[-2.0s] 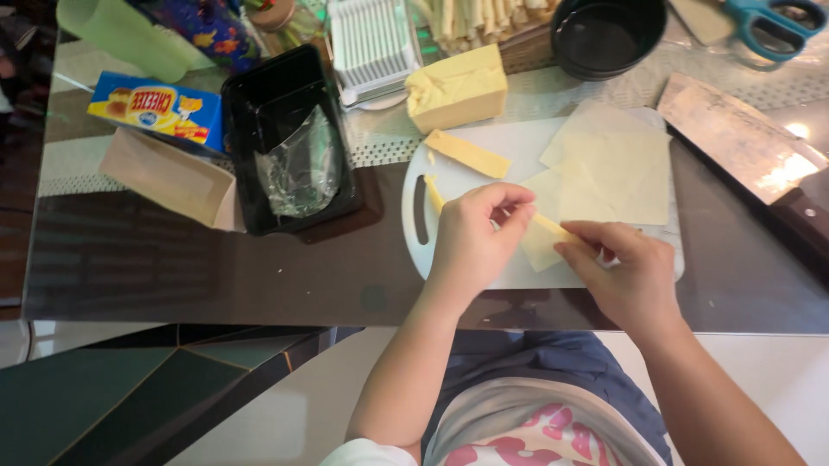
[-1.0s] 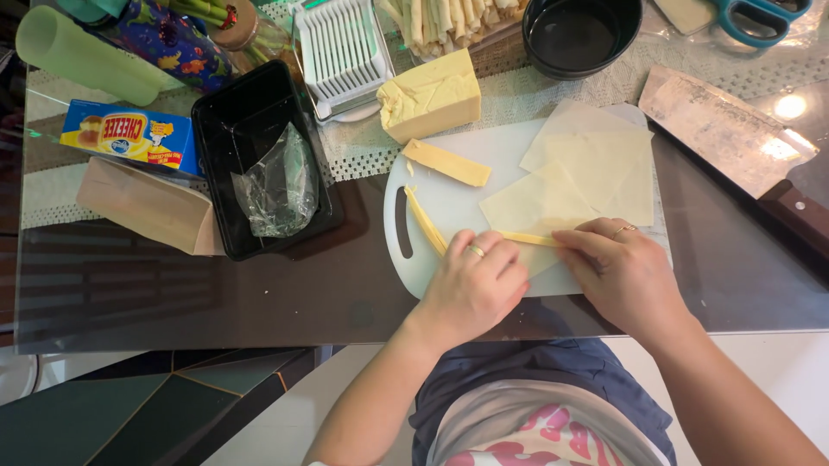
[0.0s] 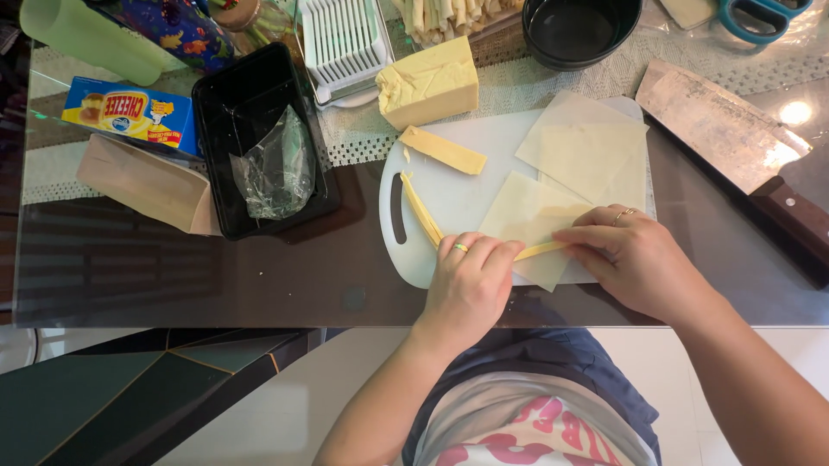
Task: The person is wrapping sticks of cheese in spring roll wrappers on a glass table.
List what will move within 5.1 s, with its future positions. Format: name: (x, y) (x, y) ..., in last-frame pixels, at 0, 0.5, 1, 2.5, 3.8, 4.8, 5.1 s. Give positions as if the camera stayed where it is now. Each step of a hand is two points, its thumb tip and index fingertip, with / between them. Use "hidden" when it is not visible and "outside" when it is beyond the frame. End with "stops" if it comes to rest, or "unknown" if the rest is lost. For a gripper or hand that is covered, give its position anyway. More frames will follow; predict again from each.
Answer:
left hand: (507, 268)/(521, 245) (501, 267)/(518, 242) (530, 296)/(533, 259) (525, 271)/(533, 262) (524, 273)/(532, 264) (530, 269)/(540, 246) (536, 268)/(540, 240)
right hand: (574, 251)/(559, 236) (577, 281)/(559, 246) (557, 288)/(550, 271) (565, 263)/(566, 254) (565, 269)/(567, 259) (572, 256)/(561, 247) (568, 240)/(568, 229)

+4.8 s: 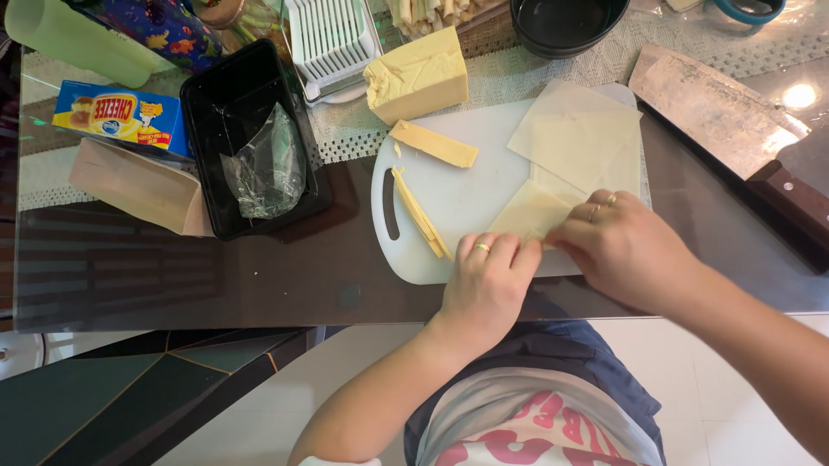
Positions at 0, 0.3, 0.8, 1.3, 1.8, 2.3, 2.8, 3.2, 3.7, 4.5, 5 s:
pale square spring roll wrapper: (534, 217) (534, 214) (539, 218) (536, 217) (534, 217) (535, 218) (537, 216) (541, 218) (544, 218) (548, 217) (554, 248)
left hand: (525, 264)/(534, 241) (531, 264)/(534, 235) (575, 290)/(571, 231) (576, 286)/(574, 231) (574, 291)/(575, 230) (564, 295)/(549, 238) (482, 262)/(484, 235) (496, 245)/(494, 234) (495, 238)/(493, 220) (500, 256)/(516, 236) (509, 279)/(513, 275)
right hand: (567, 251)/(556, 242) (563, 234)/(563, 224) (612, 232)/(619, 219) (592, 232)/(599, 225) (597, 234)/(587, 221) (589, 249)/(581, 234) (589, 270)/(569, 231) (597, 267)/(573, 235) (596, 270)/(578, 235) (603, 264)/(573, 234) (595, 277)/(587, 261)

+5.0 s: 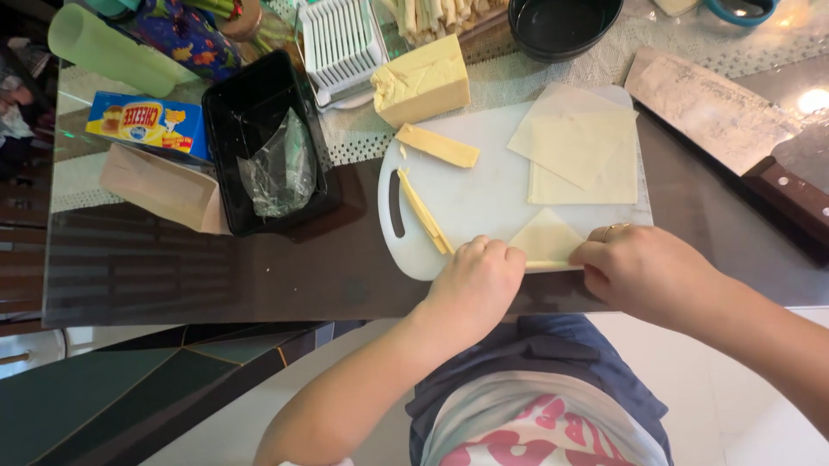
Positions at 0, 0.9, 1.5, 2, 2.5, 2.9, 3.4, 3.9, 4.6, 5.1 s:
pale square spring roll wrapper: (547, 246) (545, 243) (545, 236) (539, 233) (538, 229) (517, 222) (479, 83) (493, 55) (489, 51) (493, 27)
left hand: (503, 275)/(506, 271) (509, 277)/(518, 250) (502, 258)/(523, 233) (521, 258)/(529, 234) (520, 253)/(530, 233) (512, 257)/(510, 234) (491, 85)/(507, 73) (490, 32)/(503, 23) (483, 18)/(495, 10) (489, 28)/(509, 14)
right hand: (587, 275)/(579, 260) (598, 286)/(566, 248) (588, 242)/(573, 232) (563, 272)/(545, 237) (561, 243)/(550, 235) (542, 237)/(539, 222) (499, 108)/(500, 95) (552, 58)/(554, 60) (534, 54)/(535, 58) (524, 64)/(506, 6)

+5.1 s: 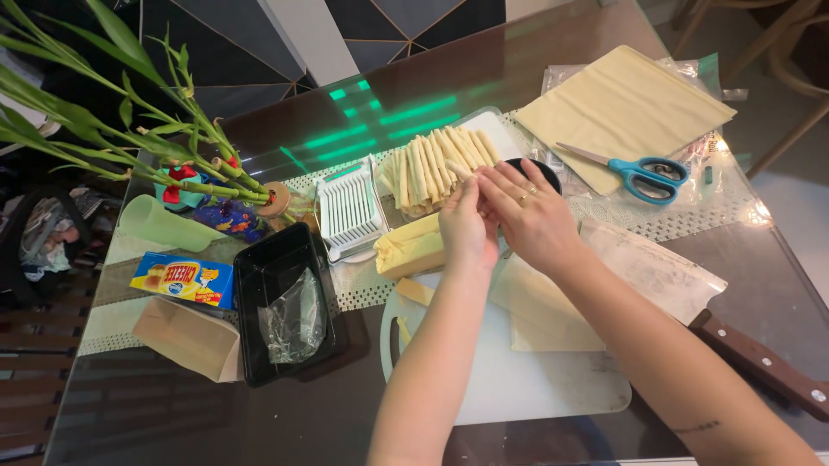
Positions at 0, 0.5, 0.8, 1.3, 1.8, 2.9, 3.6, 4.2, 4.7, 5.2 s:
pale square spring roll wrapper: (471, 183) (471, 179) (474, 183) (483, 181) (472, 130) hidden hidden hidden hidden hidden
pale square spring roll wrapper: (534, 295) (534, 295) (534, 295) (534, 295) (534, 295) (523, 304) (491, 328) (492, 337) (492, 337) (483, 320)
thin yellow cheese stick: (420, 320) (420, 320) (420, 320) (420, 320) (420, 320) (420, 320) (426, 334) (470, 316) (517, 337) (510, 340)
left hand: (469, 180)/(484, 171) (473, 171)/(475, 161) (487, 174)/(486, 170) (482, 174)/(499, 153) (471, 138)/(486, 112) (425, 262)/(417, 249) (414, 353)/(417, 330) (452, 336)/(449, 321) (495, 354)/(494, 339) (513, 370)/(500, 363)
right hand: (495, 210)/(478, 175) (490, 206)/(496, 195) (495, 203)/(494, 202) (505, 186)/(500, 212) (494, 139)/(483, 166) (539, 266)/(538, 247) (444, 388)/(451, 364) (480, 327)/(484, 313) (544, 329)/(557, 320) (541, 361)/(512, 341)

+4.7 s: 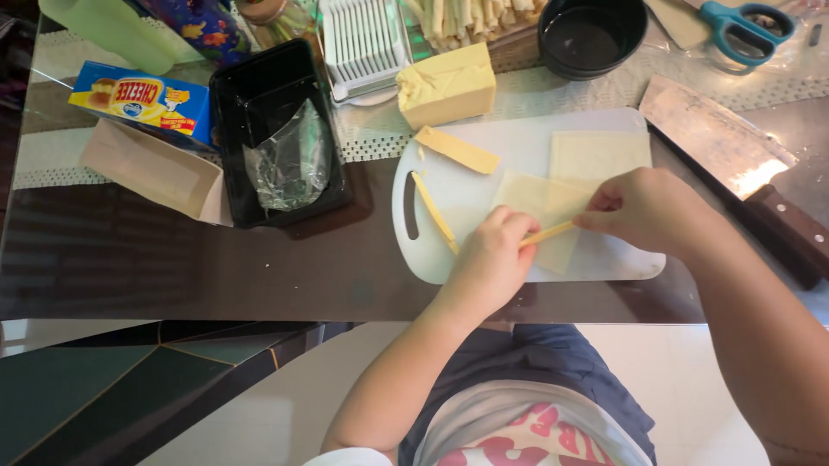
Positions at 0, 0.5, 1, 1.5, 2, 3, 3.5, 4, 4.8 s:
left hand: (534, 247)/(536, 231) (552, 264)/(541, 256) (523, 249)/(530, 230) (528, 260)/(535, 248) (520, 242)/(531, 234) (554, 263)/(572, 225) (551, 266)/(572, 227) (551, 264)/(560, 231) (490, 242)/(488, 226)
right hand: (584, 225)/(597, 217) (583, 256)/(553, 235) (569, 245)/(562, 228) (562, 259)/(562, 246) (561, 239)/(557, 231) (593, 229)/(595, 214) (588, 229)/(591, 214) (585, 234)/(583, 218) (585, 267)/(563, 235)

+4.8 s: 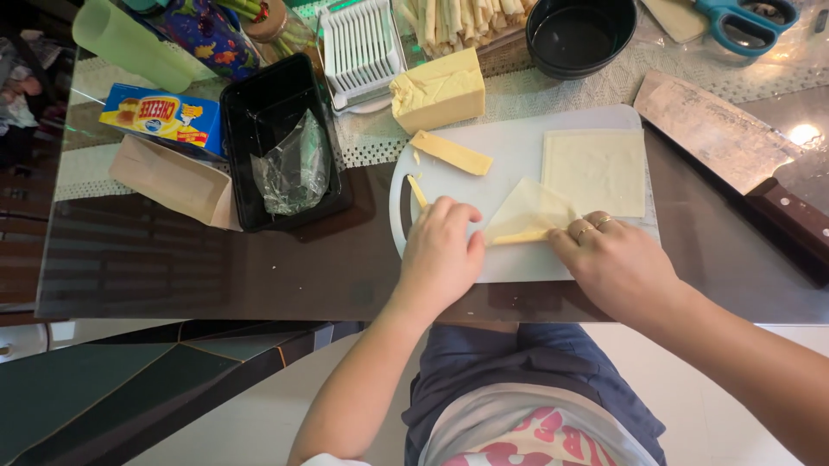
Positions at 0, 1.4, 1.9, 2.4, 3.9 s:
left hand: (481, 236)/(479, 221) (499, 240)/(508, 222) (487, 253)/(504, 246) (499, 264)/(506, 244) (499, 247)/(507, 221)
right hand: (577, 259)/(555, 228) (576, 265)/(561, 232) (576, 242)/(552, 233) (574, 279)/(552, 237) (550, 253)/(538, 227)

